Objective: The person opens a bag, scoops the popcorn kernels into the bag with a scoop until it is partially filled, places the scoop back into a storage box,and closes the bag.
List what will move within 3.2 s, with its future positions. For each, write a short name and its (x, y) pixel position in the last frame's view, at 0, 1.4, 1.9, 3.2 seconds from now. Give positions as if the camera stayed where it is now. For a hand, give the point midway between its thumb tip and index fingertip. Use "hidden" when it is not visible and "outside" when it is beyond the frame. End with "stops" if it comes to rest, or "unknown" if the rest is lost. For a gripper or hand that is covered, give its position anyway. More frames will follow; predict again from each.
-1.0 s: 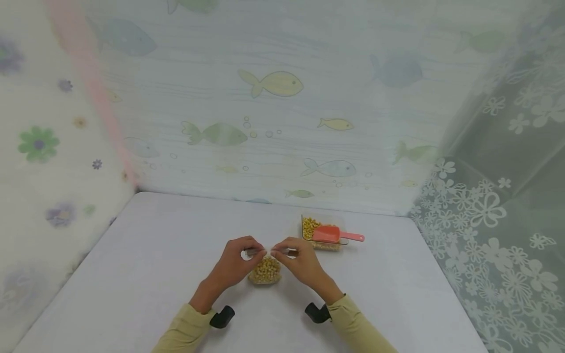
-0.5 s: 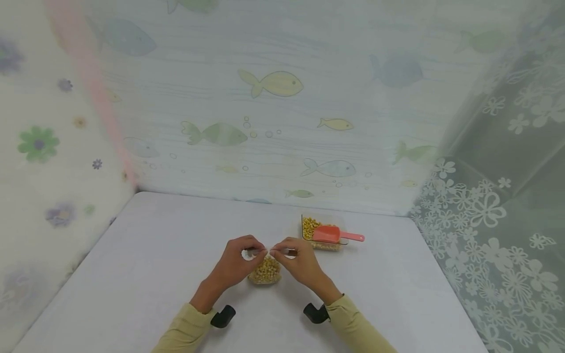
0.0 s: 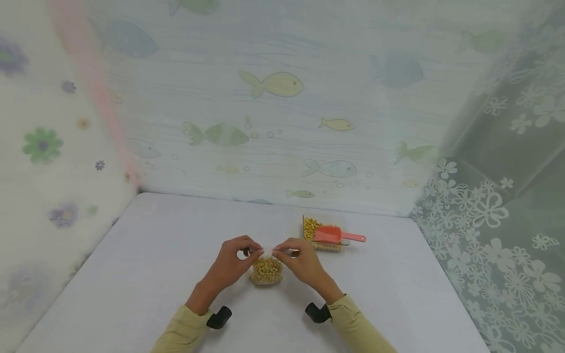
clear zip bag of popcorn kernels: (266, 270) (267, 268) (266, 270) (261, 254)
left hand: (262, 252) (252, 251) (252, 255) (251, 226)
right hand: (271, 253) (282, 252) (284, 257) (276, 231)

